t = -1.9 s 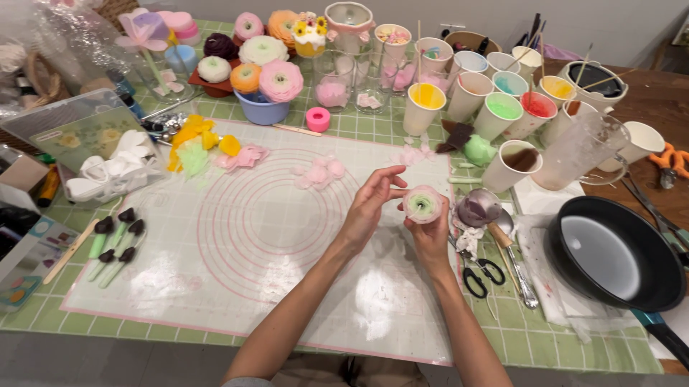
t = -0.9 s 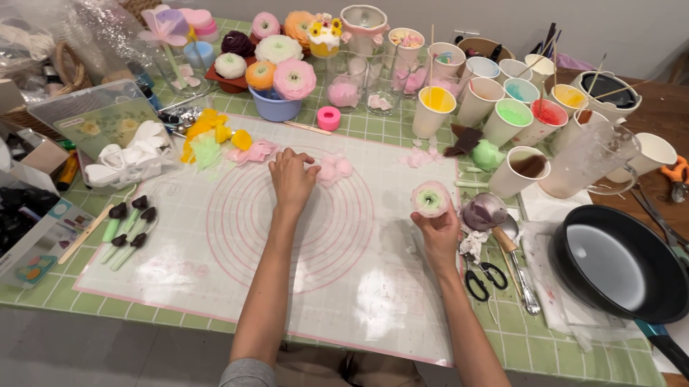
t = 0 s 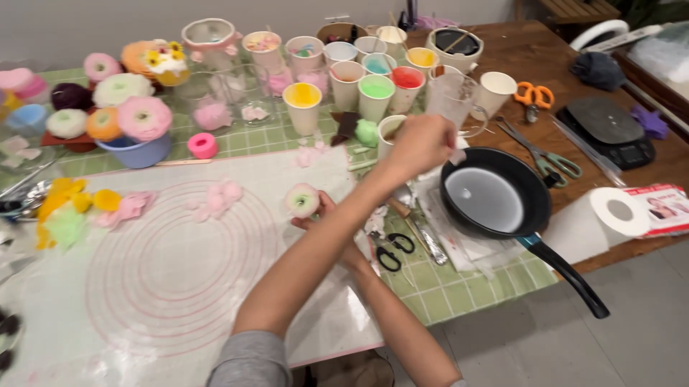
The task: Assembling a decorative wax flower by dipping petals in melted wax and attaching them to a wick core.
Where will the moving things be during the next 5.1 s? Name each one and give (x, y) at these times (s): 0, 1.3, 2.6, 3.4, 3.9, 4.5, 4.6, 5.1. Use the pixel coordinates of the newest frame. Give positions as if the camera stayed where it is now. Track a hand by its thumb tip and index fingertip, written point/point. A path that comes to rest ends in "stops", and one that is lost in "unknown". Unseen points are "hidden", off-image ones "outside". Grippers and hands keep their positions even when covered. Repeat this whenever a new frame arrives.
pink and green wax flower: (301, 201) (315, 197) (320, 204) (320, 205) (321, 203) (322, 204) (323, 202) (335, 191)
pale pink wax petal: (458, 157) (423, 125) (299, 197) (298, 202) (300, 200) hidden hidden hidden
left hand: (450, 152)/(450, 147) (427, 122)/(426, 117) (297, 194)/(301, 191) (295, 195)/(303, 192) (291, 192)/(301, 185) (276, 187)/(298, 180) stops
right hand: (294, 224)/(306, 195) (308, 226)/(327, 190) (305, 224)/(311, 194) (304, 225)/(313, 196) (302, 221)/(313, 192) (303, 220)/(324, 173) (304, 221)/(321, 175) (318, 206)/(326, 181)

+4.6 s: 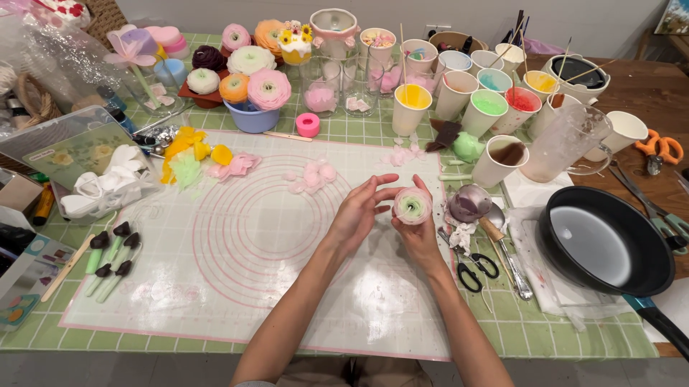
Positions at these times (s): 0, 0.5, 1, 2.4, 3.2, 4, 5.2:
pink and green wax flower: (412, 205) (424, 198) (422, 197) (406, 197) (412, 201) (424, 197) (420, 198)
pale pink wax petal: hidden hidden hidden hidden (591, 211) (417, 179) (409, 187)
left hand: (372, 178)/(396, 177) (375, 181)/(397, 176) (326, 172)/(335, 162) (578, 227)/(585, 227) (579, 199)/(581, 201) (413, 175)/(412, 170) (409, 182)/(412, 179)
right hand: (390, 219)/(416, 179) (404, 209)/(416, 186) (398, 208)/(408, 197) (388, 210)/(401, 191) (393, 209)/(410, 192) (401, 205)/(422, 173) (399, 207)/(408, 189)

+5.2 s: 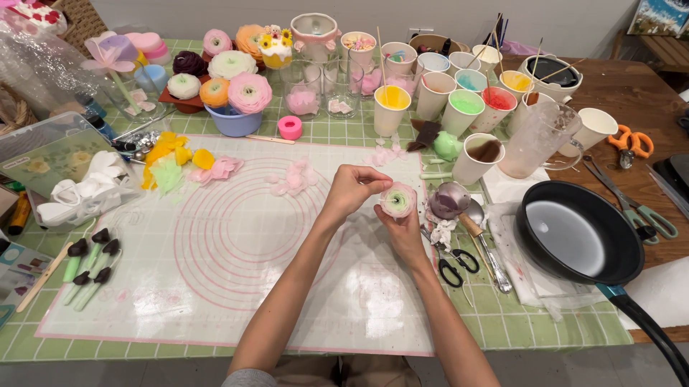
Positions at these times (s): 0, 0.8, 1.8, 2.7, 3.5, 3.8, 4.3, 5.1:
pink and green wax flower: (398, 200) (400, 200) (408, 197) (407, 199) (407, 200) (409, 198) (417, 196) (401, 194)
left hand: (386, 184)/(389, 181) (380, 174)/(387, 175) (377, 182)/(388, 181) (368, 177)/(383, 173) (364, 179)/(383, 173) (360, 180)/(381, 174) (359, 183)/(384, 180) (315, 175)/(316, 173)
right hand: (378, 209)/(387, 191) (378, 208)/(394, 189) (385, 204)/(393, 193) (386, 206)/(398, 190) (383, 207)/(402, 178) (387, 205)/(399, 189) (392, 199)/(403, 182) (380, 208)/(395, 185)

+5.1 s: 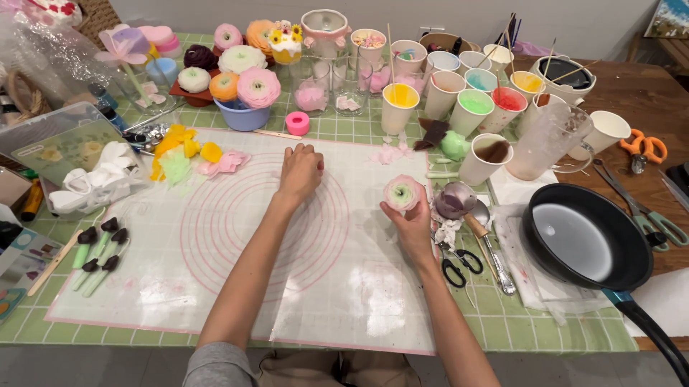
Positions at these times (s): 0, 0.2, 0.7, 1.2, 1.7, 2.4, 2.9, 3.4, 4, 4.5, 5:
pale pink wax petal: hidden hidden hidden (520, 176) (542, 191) (574, 212) (398, 162) (394, 182) stops
left hand: (317, 172)/(319, 170) (335, 152)/(335, 146) (341, 153)/(342, 150) (521, 173)/(519, 166) (557, 228)/(562, 227) (569, 205)/(567, 200) (395, 158)/(393, 155) (395, 178)/(397, 174) (394, 180)/(395, 177) (387, 169)/(392, 168) (384, 178)/(392, 175)
right hand: (381, 206)/(397, 184) (383, 206)/(405, 182) (385, 205)/(405, 182) (382, 208)/(418, 182) (382, 205)/(402, 178) (379, 205)/(397, 185) (385, 205)/(408, 175) (384, 208)/(395, 189) (383, 206)/(396, 187) stops

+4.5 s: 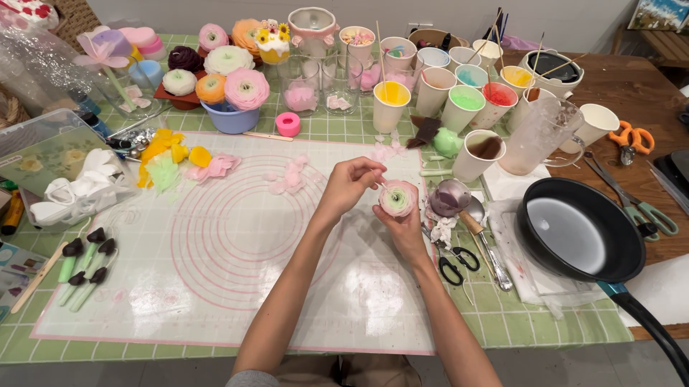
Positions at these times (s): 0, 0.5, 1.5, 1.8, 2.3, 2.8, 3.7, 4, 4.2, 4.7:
pink and green wax flower: (398, 198) (399, 198) (397, 199) (398, 198) (399, 198) (401, 196) (412, 192) stops
left hand: (378, 171)/(383, 169) (375, 180)/(383, 177) (378, 183)/(385, 176) (381, 188)/(388, 183) (373, 180)/(382, 177) (368, 177)/(384, 173) (365, 179)/(368, 175) (289, 149)/(286, 147) (297, 164)/(291, 160) (283, 149)/(281, 147)
right hand: (376, 208)/(394, 183) (378, 207)/(392, 187) (376, 209)/(391, 186) (377, 207)/(390, 186) (377, 207)/(385, 191) (378, 203)/(408, 169) (389, 197)/(398, 184) (385, 198)/(393, 189) stops

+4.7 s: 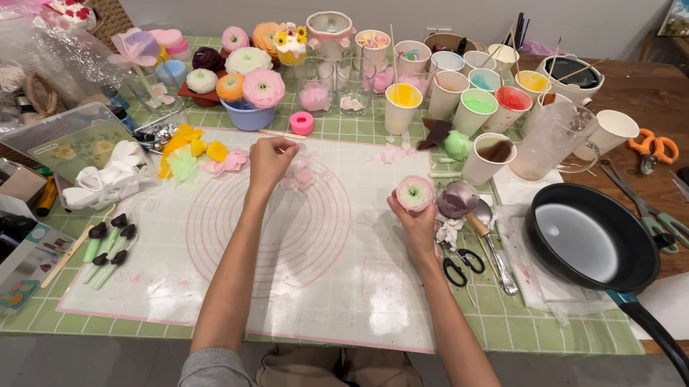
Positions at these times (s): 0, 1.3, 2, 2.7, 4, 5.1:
pale pink wax petal: (293, 155) hidden (584, 215) (402, 174) (399, 183) hidden
left hand: (295, 147)/(293, 146) (564, 230)/(569, 224) (573, 204)/(573, 206) (399, 167)/(397, 163) (398, 179)/(399, 176) (387, 168)/(399, 164)
right hand: (390, 199)/(397, 192) (385, 200)/(403, 180) (385, 200)/(400, 185) (383, 202)/(405, 174) (383, 203)/(395, 187) (397, 197)/(413, 182)

